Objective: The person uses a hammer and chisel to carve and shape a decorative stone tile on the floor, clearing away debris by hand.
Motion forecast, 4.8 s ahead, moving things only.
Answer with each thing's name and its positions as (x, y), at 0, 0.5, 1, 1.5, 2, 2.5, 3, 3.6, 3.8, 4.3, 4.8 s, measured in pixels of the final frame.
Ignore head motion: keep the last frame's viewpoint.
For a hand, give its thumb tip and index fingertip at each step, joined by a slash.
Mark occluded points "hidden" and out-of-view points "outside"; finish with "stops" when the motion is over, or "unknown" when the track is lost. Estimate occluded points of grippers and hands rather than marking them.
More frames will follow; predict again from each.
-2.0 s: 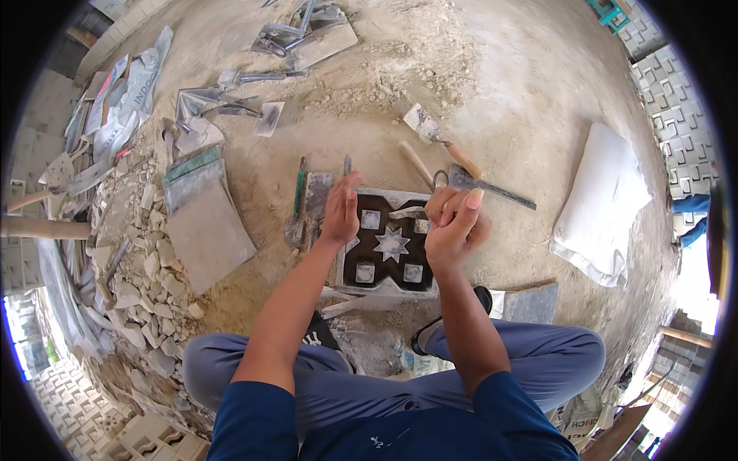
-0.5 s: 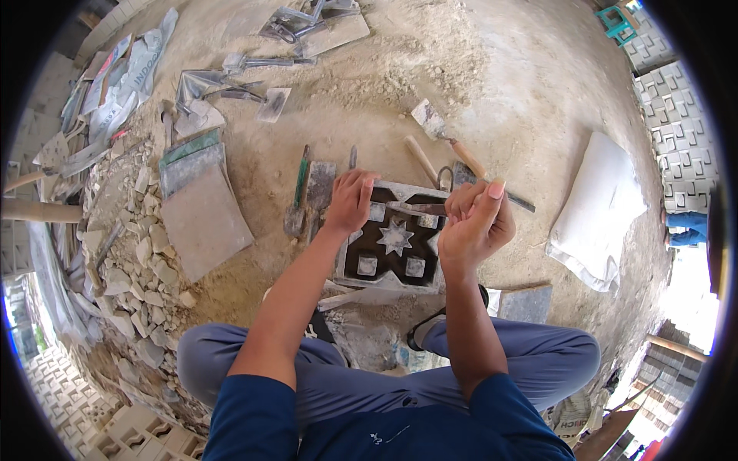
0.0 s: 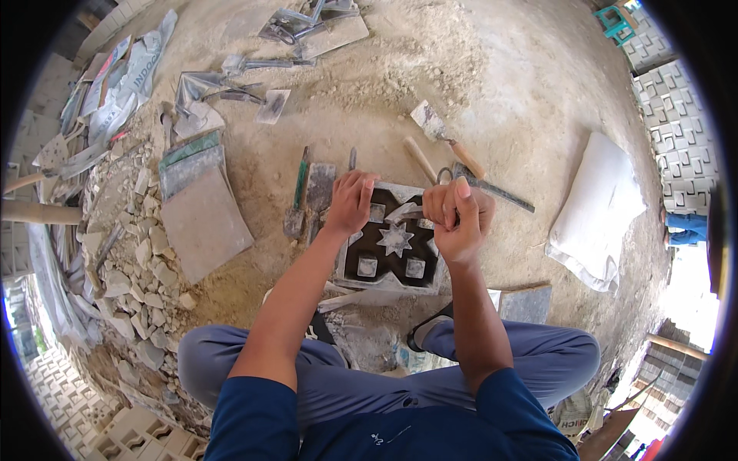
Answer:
metal tamping tool with flat head: (416, 213) (412, 207) (418, 205) (427, 200) (426, 200) (423, 197) (393, 213) (400, 207) (394, 203) (393, 202) (414, 178)
right hand: (468, 180)/(455, 224) (447, 164)/(431, 201) (469, 172)/(440, 200) (481, 162)/(454, 189) (482, 160)/(454, 187) (472, 150)/(447, 183) (426, 174)/(405, 213) (444, 169)/(422, 203) (445, 164)/(420, 196) (434, 148)/(417, 188) (398, 164)/(403, 167)

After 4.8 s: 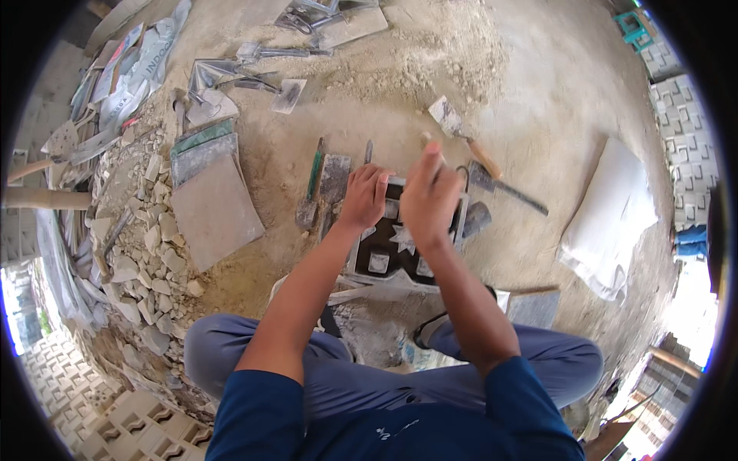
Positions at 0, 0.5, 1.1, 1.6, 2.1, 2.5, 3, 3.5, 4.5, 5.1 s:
metal tamping tool with flat head: (434, 176) (416, 201) (422, 202) (422, 204) (421, 200) (406, 201) (435, 177) (430, 204) (431, 205) (422, 205)
left hand: (388, 178)/(394, 176) (380, 174)/(391, 170) (367, 172)/(379, 161) (375, 174)/(384, 158) (375, 169)/(382, 152) stops
right hand: (418, 161)/(422, 164) (465, 152)/(442, 189) (478, 166)/(447, 199) (448, 158)/(439, 186) (449, 150)/(430, 174) (432, 144)/(424, 181) (434, 140)/(423, 180) (472, 150)/(454, 198) (453, 162)/(445, 204) (440, 161)/(435, 203)

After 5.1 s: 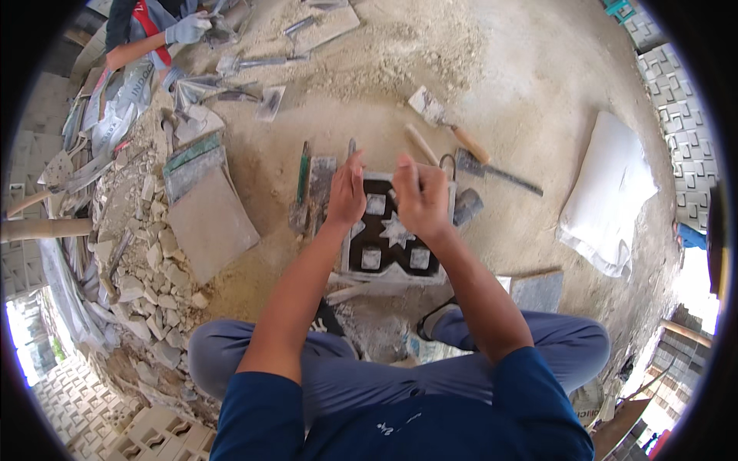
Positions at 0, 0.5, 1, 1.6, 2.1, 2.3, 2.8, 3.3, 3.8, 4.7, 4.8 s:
left hand: (356, 164)/(358, 148) (355, 164)/(358, 147) (357, 167)/(358, 149) (352, 165)/(355, 148) (356, 167)/(357, 150) (355, 167)/(356, 150) (356, 170)/(358, 152) (346, 167)/(353, 149) (345, 167)/(351, 146) (337, 167)/(350, 147) (333, 166)/(348, 147)
right hand: (407, 152)/(410, 194) (402, 157)/(406, 193) (402, 160)/(407, 200) (405, 145)/(410, 186) (405, 150)/(414, 188) (399, 151)/(409, 188) (397, 163)/(401, 193) (397, 152)/(405, 193) (364, 152)/(374, 185) (358, 138)/(366, 173) (345, 143)/(354, 171)

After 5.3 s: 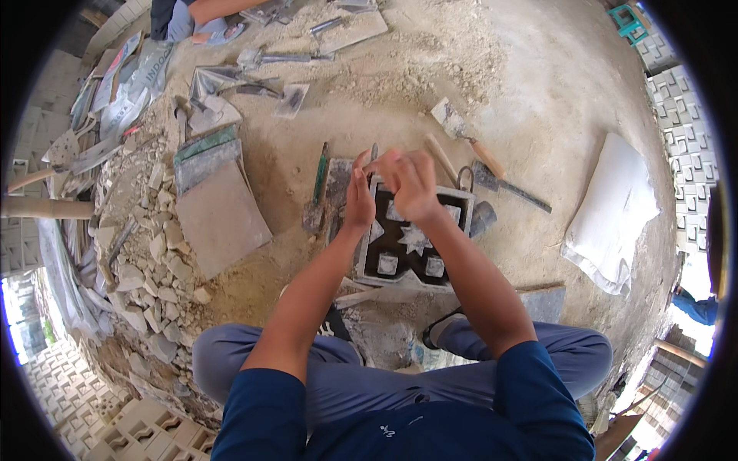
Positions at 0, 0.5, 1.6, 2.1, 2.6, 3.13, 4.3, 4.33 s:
metal tamping tool with flat head: hidden hidden (425, 192) (454, 210) (482, 216) (442, 200) (442, 208) (451, 209)
left hand: (353, 172)/(365, 155) (360, 172)/(368, 155) (354, 171)/(365, 153) (355, 171)/(364, 152) (363, 171)/(371, 154) (406, 213)/(391, 177) (418, 244)/(392, 184) (419, 244)/(392, 184)
right hand: (385, 144)/(394, 181) (377, 147)/(381, 160) (455, 137)/(446, 179) (526, 180)/(503, 208) (546, 197)/(532, 213) (448, 176)/(449, 172) (466, 191)/(463, 211) (467, 193)/(464, 213)

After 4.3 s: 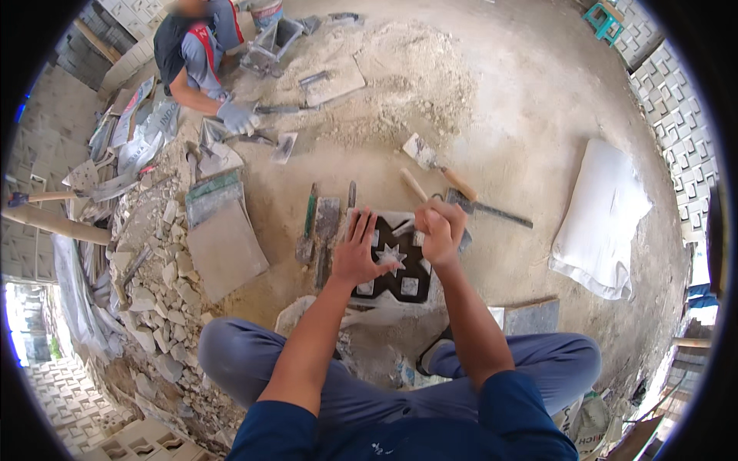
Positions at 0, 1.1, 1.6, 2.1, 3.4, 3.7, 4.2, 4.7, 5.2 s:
metal tamping tool with flat head: (409, 226) (406, 226) (408, 227) (405, 226) (397, 230) (385, 235) (383, 229) stops
right hand: (421, 209)/(424, 229) (417, 193)/(419, 222) (426, 202)/(426, 225) (413, 199)/(418, 225) (412, 218)/(409, 221) (378, 236)/(377, 231) (379, 210)/(376, 225) (381, 213)/(392, 233) (396, 217)/(399, 237)

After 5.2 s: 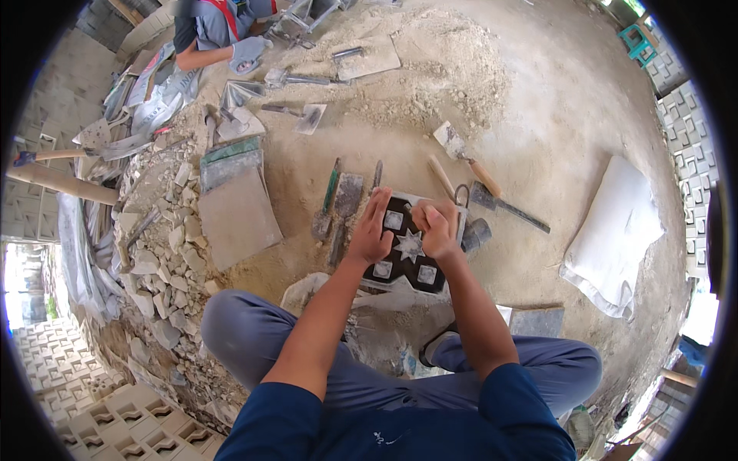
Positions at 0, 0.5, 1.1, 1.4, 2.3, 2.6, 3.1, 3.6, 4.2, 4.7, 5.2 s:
metal tamping tool with flat head: (412, 214) (417, 215) (417, 216) (411, 213) hidden hidden (415, 219) (407, 202) (406, 188) (394, 183) (391, 191)
left hand: (385, 234)/(389, 194) (383, 234)/(389, 193) (381, 234)/(389, 194) (380, 234)/(386, 194) (381, 234)/(387, 194) (380, 233)/(387, 194) (382, 220)/(376, 191) (377, 220)/(372, 191) unknown
right hand: (427, 206)/(426, 227) (433, 199)/(435, 221) (436, 182)/(431, 209) (424, 185)/(422, 211) (411, 218)/(415, 231) (410, 225)/(414, 236) (436, 242)/(434, 256) (440, 223)/(440, 246) (448, 189)/(440, 224) (416, 180)/(423, 212) (401, 208)/(409, 235)

